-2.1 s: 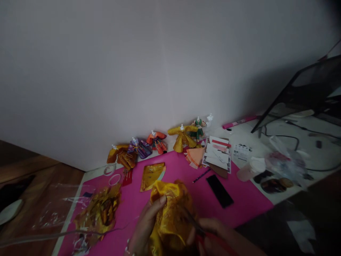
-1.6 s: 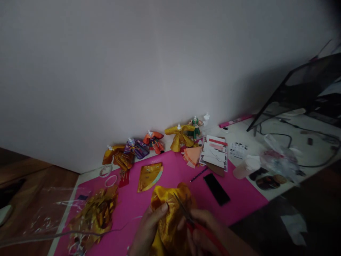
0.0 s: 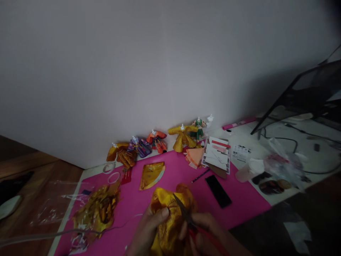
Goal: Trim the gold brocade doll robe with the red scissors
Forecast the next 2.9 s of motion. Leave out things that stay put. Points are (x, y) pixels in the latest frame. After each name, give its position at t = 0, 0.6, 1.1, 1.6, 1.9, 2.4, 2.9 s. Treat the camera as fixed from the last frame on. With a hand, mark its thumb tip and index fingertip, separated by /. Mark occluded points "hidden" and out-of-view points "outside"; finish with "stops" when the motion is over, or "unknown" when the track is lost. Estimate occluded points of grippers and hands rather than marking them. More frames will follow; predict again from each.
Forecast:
left hand: (170, 209)/(178, 205) (167, 230)/(168, 215) (171, 213)/(177, 209) (171, 205)/(179, 212) (175, 214)/(181, 209) (179, 219)/(181, 213) (177, 218)/(182, 207)
right hand: (194, 241)/(181, 239) (191, 246)/(181, 242) (192, 248)/(181, 243) (194, 245)/(184, 241) (199, 244)/(181, 237) (198, 240)/(179, 236) (193, 237)/(177, 239)

